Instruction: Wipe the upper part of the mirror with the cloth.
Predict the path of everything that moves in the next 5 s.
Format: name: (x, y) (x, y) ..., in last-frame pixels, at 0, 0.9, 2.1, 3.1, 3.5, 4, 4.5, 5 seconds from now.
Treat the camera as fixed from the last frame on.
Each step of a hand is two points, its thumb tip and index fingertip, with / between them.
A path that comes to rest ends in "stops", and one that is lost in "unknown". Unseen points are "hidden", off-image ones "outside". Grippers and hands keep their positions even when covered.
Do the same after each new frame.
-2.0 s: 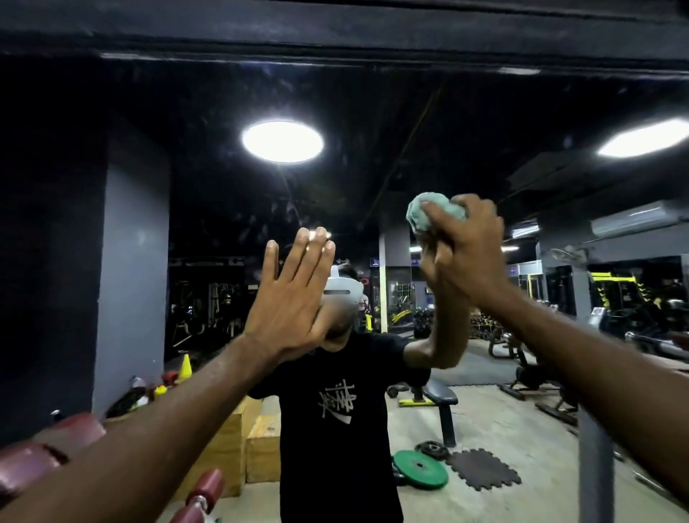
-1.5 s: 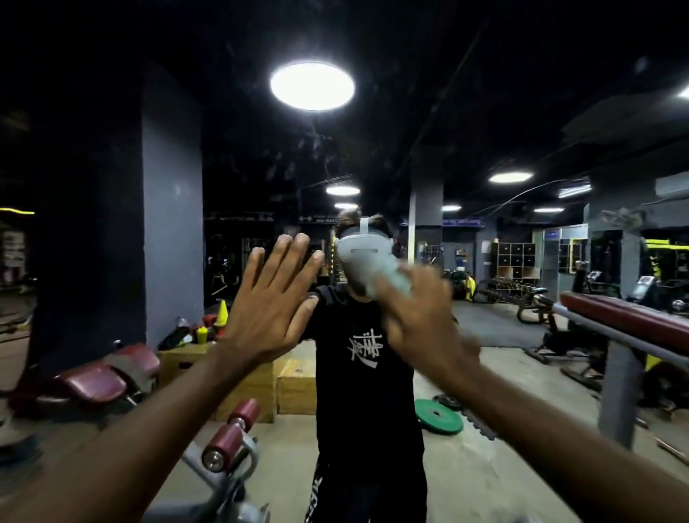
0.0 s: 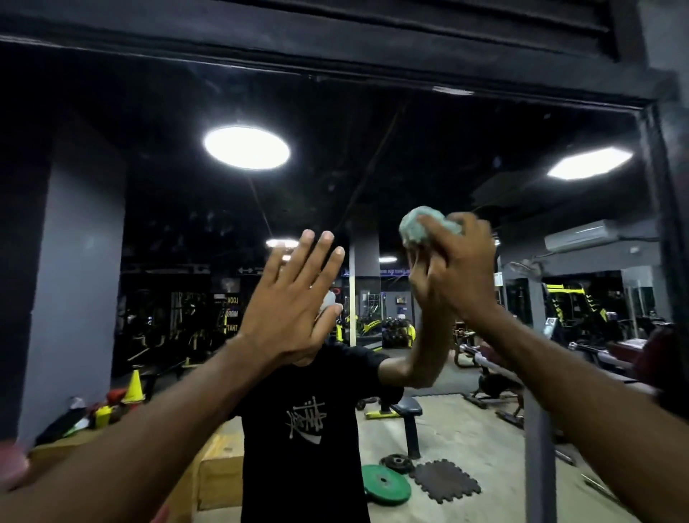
mint green cloth: (426, 225) (427, 343) (503, 300) (566, 289) (550, 303) (598, 295) (604, 297) (664, 350)
left hand: (333, 304)/(330, 249) (375, 356)/(371, 300) (455, 297)/(450, 247) (467, 346)/(461, 292) (472, 349)/(467, 297) (536, 344)/(530, 292) (564, 312)/(558, 261) (584, 333)/(571, 283)
right hand: (427, 244)/(422, 214) (424, 365)/(418, 338) (500, 324)/(498, 288) (574, 303)/(581, 266) (547, 328)/(535, 297) (590, 317)/(591, 283) (594, 318)/(605, 285) (657, 380)/(646, 341)

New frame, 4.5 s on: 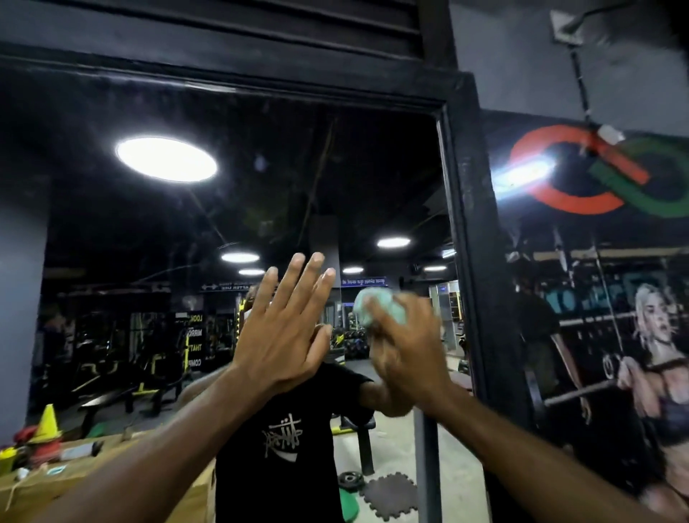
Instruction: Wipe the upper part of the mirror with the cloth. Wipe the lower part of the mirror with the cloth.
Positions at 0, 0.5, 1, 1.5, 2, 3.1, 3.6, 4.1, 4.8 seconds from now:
mint green cloth: (377, 306) (427, 362) (430, 440) (438, 477) (437, 419) outside (291, 512) (260, 378) (161, 416)
left hand: (324, 325)/(320, 269) (357, 347)/(346, 292) (360, 422)/(351, 361) (352, 492)/(345, 424) outside/(335, 459) (238, 508)/(196, 451) outside/(186, 472) outside/(90, 455) (56, 488)/(55, 419)
right hand: (373, 329)/(371, 293) (417, 396)/(413, 353) (427, 470)/(414, 434) (448, 499)/(424, 467) (427, 447)/(425, 417) outside (300, 522)/(269, 519) (253, 396)/(243, 369) (177, 436)/(140, 414)

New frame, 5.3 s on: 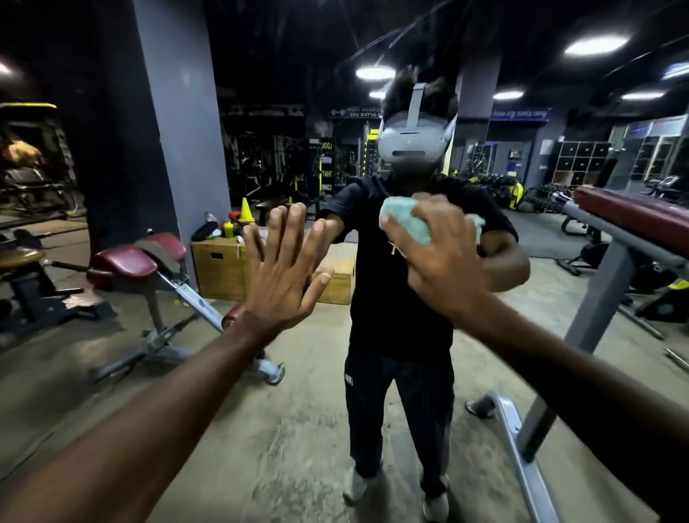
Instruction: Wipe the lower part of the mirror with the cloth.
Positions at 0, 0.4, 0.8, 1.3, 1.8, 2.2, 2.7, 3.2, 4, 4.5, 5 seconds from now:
mint green cloth: (409, 220) (407, 218) (363, 287) (336, 237) (276, 235) (254, 192) (220, 170) (213, 216) (192, 320) (131, 272) (97, 184)
left hand: (326, 268)/(312, 219) (306, 294)/(296, 248) (297, 308)/(288, 266) (255, 254)/(249, 206) (225, 200)/(213, 149) (193, 184)/(186, 133) (173, 218)/(161, 169) (177, 269)/(164, 225) (149, 305)/(136, 262) (87, 229)/(73, 184) (62, 197)/(44, 149)
right hand: (414, 241)/(391, 211) (407, 239)/(389, 210) (362, 299)/(343, 285) (339, 254)/(314, 232) (279, 255)/(248, 235) (262, 217)/(231, 191) (229, 187)/(204, 165) (219, 237)/(198, 211) (192, 329)/(175, 317) (127, 289)/(114, 276) (102, 198)/(81, 179)

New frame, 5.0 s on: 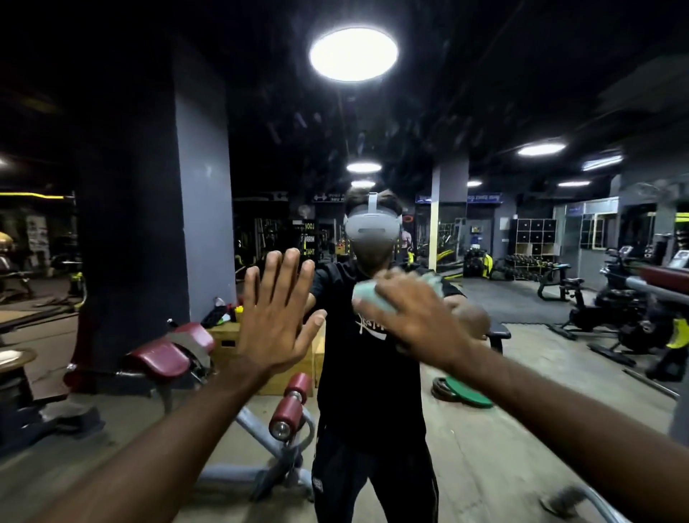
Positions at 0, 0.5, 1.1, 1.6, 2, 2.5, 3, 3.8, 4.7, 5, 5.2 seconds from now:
mint green cloth: (377, 295) (353, 239) (301, 339) (294, 365) (297, 406) (311, 398) (255, 355) (189, 300) (145, 371) (160, 378) (153, 376)
left hand: (320, 308)/(303, 261) (279, 290)/(272, 245) (249, 318)/(244, 273) (249, 362)/(238, 317) (248, 397)/(245, 355) (257, 430)/(250, 386) (196, 372)/(191, 329) (139, 299)/(131, 255) (117, 372)/(99, 319) (123, 383)/(116, 337) (128, 395)/(116, 350)
right hand: (379, 309)/(361, 291) (360, 255)/(344, 233) (302, 362)/(280, 337) (295, 391)/(273, 366) (295, 429)/(278, 408) (309, 415)/(298, 395) (247, 375)/(241, 355) (197, 326)/(174, 295) (150, 400)/(141, 372) (158, 405)/(151, 379) (158, 391)/(149, 370)

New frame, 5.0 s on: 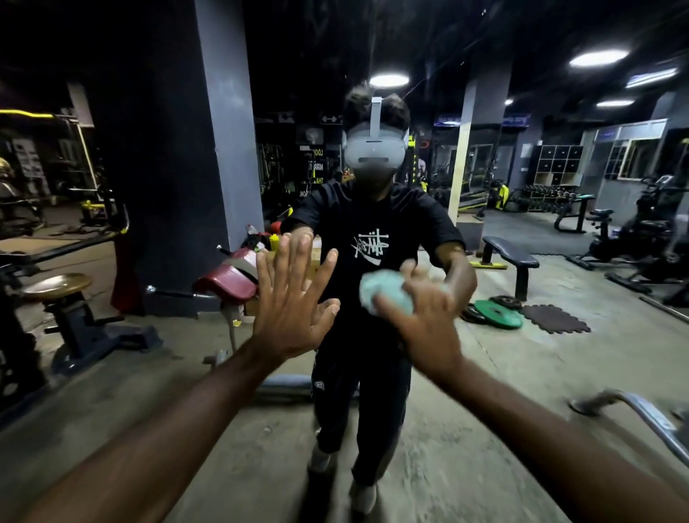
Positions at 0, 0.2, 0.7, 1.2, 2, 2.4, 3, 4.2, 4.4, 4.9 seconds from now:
mint green cloth: (385, 291) (386, 288) (362, 301) (306, 298) (249, 241) (217, 222) (207, 185) (193, 244) (172, 313) (121, 270)
left hand: (335, 296)/(326, 249) (333, 308)/(323, 263) (315, 356)/(304, 314) (260, 280)/(251, 237) (201, 205)/(190, 153) (171, 181)/(148, 125) (167, 233)/(146, 186) (156, 310)/(142, 268) (127, 283)/(109, 238) (76, 250)/(50, 200)
right hand: (388, 317)/(378, 291) (394, 303)/(381, 282) (366, 317)/(351, 301) (312, 314)/(292, 297) (256, 262)/(232, 236) (227, 250)/(201, 220) (216, 211)/(198, 176) (201, 265)/(194, 244) (179, 329)/(162, 321) (129, 287)/(114, 268)

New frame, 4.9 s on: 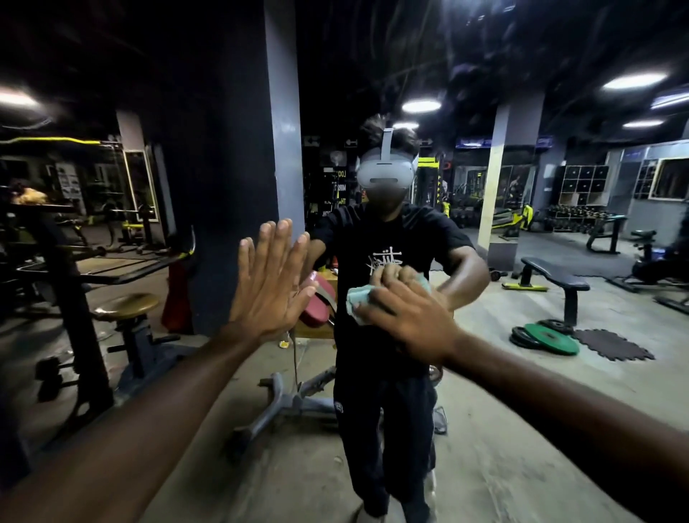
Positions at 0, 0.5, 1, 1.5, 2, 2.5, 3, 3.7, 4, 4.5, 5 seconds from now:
mint green cloth: (366, 302) (347, 205) (340, 183) (291, 283) (283, 355) (239, 280) (214, 211) (146, 164) (119, 247) (130, 272) (112, 324)
left hand: (311, 282)/(296, 233) (291, 253)/(277, 202) (264, 261)/(258, 215) (248, 300)/(240, 258) (241, 355)/(235, 316) (208, 314)/(191, 264) (170, 258)/(150, 211) (109, 232)/(87, 184) (103, 244)/(91, 202) (102, 307)/(88, 264) (104, 327)/(93, 286)
right hand: (376, 319)/(359, 300) (359, 219)/(347, 193) (335, 202)/(324, 166) (295, 311)/(278, 283) (284, 380)/(271, 363) (249, 293)/(241, 278) (228, 229)/(206, 201) (149, 181)/(140, 154) (130, 258)/(115, 238) (141, 290)/(126, 269) (111, 340)/(114, 327)

